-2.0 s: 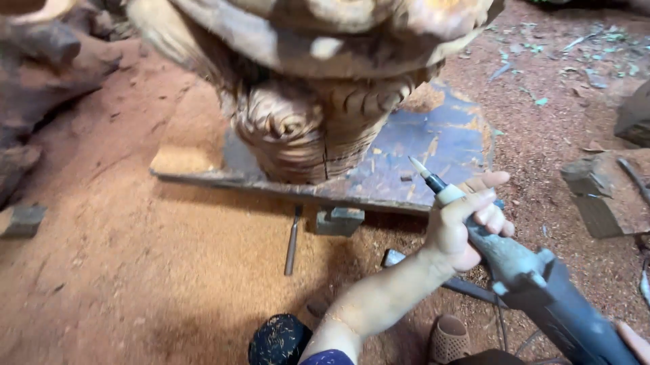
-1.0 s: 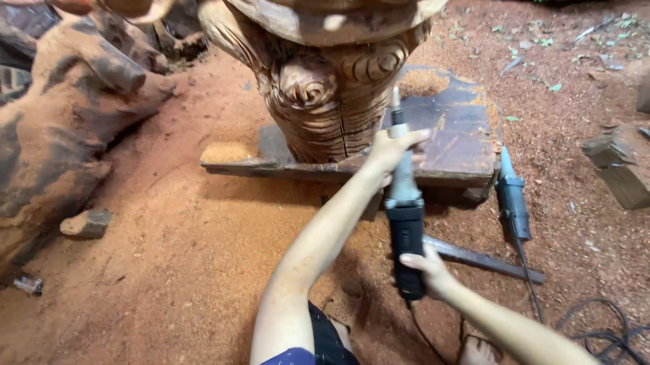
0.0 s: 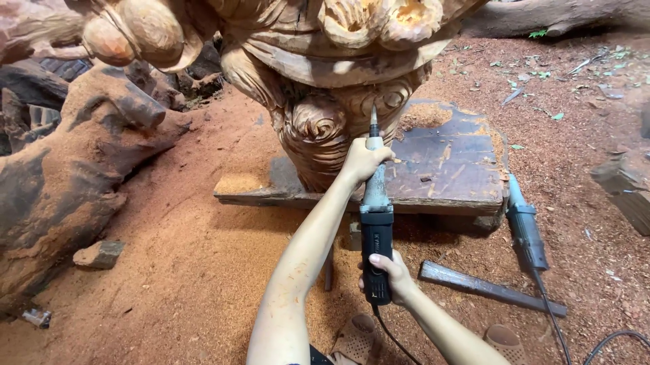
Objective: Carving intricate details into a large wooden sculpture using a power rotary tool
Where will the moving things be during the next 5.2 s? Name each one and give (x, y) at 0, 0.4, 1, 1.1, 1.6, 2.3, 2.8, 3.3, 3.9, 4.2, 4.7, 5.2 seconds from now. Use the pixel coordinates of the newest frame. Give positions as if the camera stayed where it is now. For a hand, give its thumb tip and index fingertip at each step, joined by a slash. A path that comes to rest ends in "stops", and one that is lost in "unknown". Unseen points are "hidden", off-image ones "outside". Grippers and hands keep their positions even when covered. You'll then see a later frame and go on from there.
black and silver rotary grinder: (377, 215) (374, 214) (372, 214) (371, 215) (378, 217) (387, 217) (397, 216) (399, 216) stops
left hand: (393, 154)/(387, 139) (390, 152)/(387, 142) (384, 154)/(386, 141) (384, 155)/(385, 142) (386, 159)/(388, 147) (390, 158)/(394, 143) (396, 157)/(396, 139) (397, 156)/(396, 141) (401, 155)/(396, 142) (401, 155)/(395, 141) (406, 157)/(396, 148) (405, 155)/(397, 154)
right hand: (371, 258)/(368, 253) (368, 255)/(367, 249) (367, 255)/(366, 249) (367, 255)/(367, 249) (375, 257)/(373, 252) (388, 257)/(386, 253) (402, 256)/(399, 253) (404, 257)/(401, 252) stops

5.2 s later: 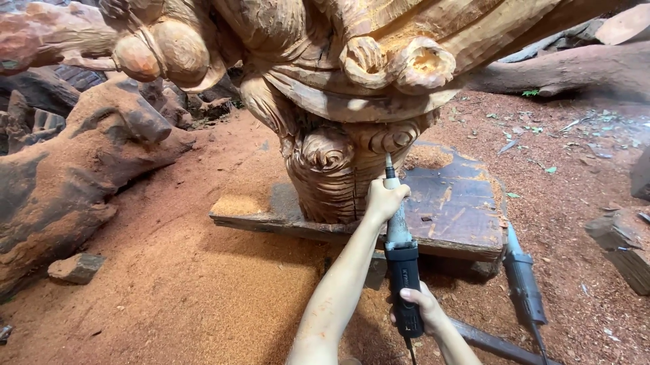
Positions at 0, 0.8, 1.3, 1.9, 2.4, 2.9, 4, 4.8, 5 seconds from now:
black and silver rotary grinder: (401, 251) (395, 250) (395, 249) (389, 252) (372, 248) (373, 248) (369, 253) (370, 246) (369, 246)
left hand: (407, 192)/(399, 190) (398, 192)/(400, 181) (398, 190)/(399, 178) (397, 194)/(397, 188) (391, 190)/(394, 180) (391, 190)/(393, 181) (382, 196)/(386, 182) (379, 191)/(385, 186) (380, 188)/(386, 183)
right hand: (401, 292)/(396, 285) (397, 290)/(396, 287) (397, 290)/(397, 284) (386, 292)/(387, 288) (362, 283)/(362, 283) (362, 288)/(361, 289) (364, 293)/(363, 293) (365, 287)/(371, 286) (364, 286)/(370, 285)

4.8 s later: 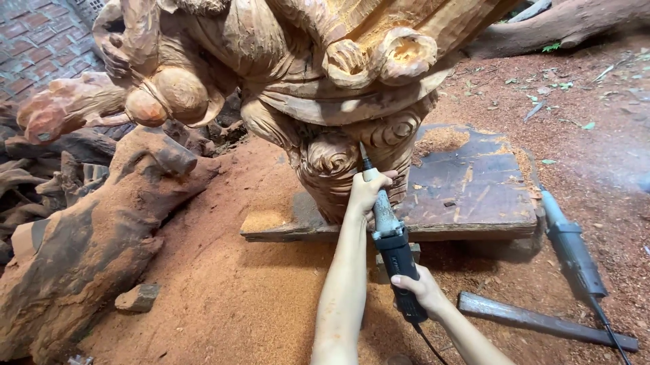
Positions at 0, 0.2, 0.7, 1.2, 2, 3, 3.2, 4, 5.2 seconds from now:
black and silver rotary grinder: (391, 238) (390, 238) (373, 244) (371, 233) (369, 232) (371, 236) (371, 236) (372, 238) (379, 243)
left hand: (390, 182)/(396, 175) (390, 179)/(397, 173) (378, 173)/(381, 162) (388, 162)/(379, 164) (382, 166)/(383, 159) (381, 171)/(385, 159) (381, 171)/(385, 160) (381, 176)/(387, 164) (387, 184)/(390, 173)
right hand: (393, 279)/(400, 277) (391, 278)/(398, 276) (381, 291)/(358, 301) (380, 275)/(354, 287) (377, 275)/(353, 287) (378, 279)/(356, 288) (378, 279)/(356, 288) (380, 280)/(360, 289) (390, 283)/(369, 294)

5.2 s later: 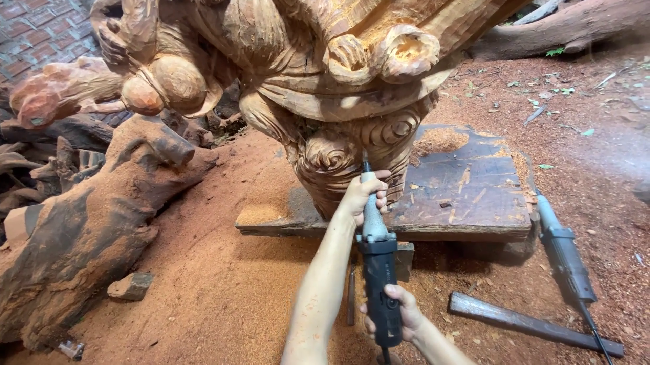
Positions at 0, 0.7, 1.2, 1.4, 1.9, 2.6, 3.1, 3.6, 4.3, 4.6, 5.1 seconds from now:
black and silver rotary grinder: (377, 246) (428, 227) (410, 225) (409, 230) (399, 240) (389, 248) (387, 252) (385, 256) (375, 257) stops
left hand: (387, 186)/(391, 175) (398, 162)/(394, 153) (385, 160)/(376, 169) (385, 165)/(376, 173) (386, 174)/(382, 175) (385, 185)/(384, 176) (386, 189)/(383, 182) (384, 192)/(382, 184) (378, 192)/(368, 197) stops
right hand: (387, 288)/(365, 297) (475, 306)/(474, 246) (462, 306)/(462, 244) (455, 313)/(457, 253) (430, 324)/(439, 266) (406, 335)/(421, 277) (403, 340)/(418, 282) (396, 345)/(413, 285) (388, 352)/(406, 288) stops

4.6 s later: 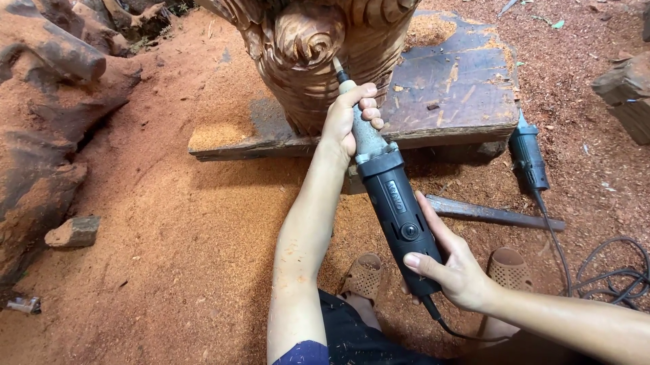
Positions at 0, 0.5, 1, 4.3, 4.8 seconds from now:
black and silver rotary grinder: (380, 163) (378, 164) (375, 165) (461, 29) (463, 43)
left hand: (376, 88)/(362, 94) (372, 89)/(359, 95) (369, 91)/(357, 96) outside/(361, 20) outside/(369, 18)

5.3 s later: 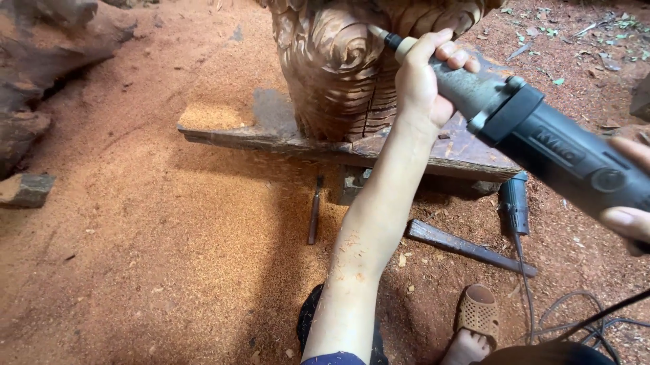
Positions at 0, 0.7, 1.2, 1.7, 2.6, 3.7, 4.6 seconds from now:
black and silver rotary grinder: (511, 116) (473, 154) (459, 166) (447, 175) (434, 195) (475, 173) (467, 135)
left hand: (451, 32)/(438, 51) (449, 65)/(446, 62) (442, 82)/(434, 85) (433, 93)/(427, 92) (415, 113)/(406, 114) (434, 92)/(442, 75) (417, 57)/(429, 37)

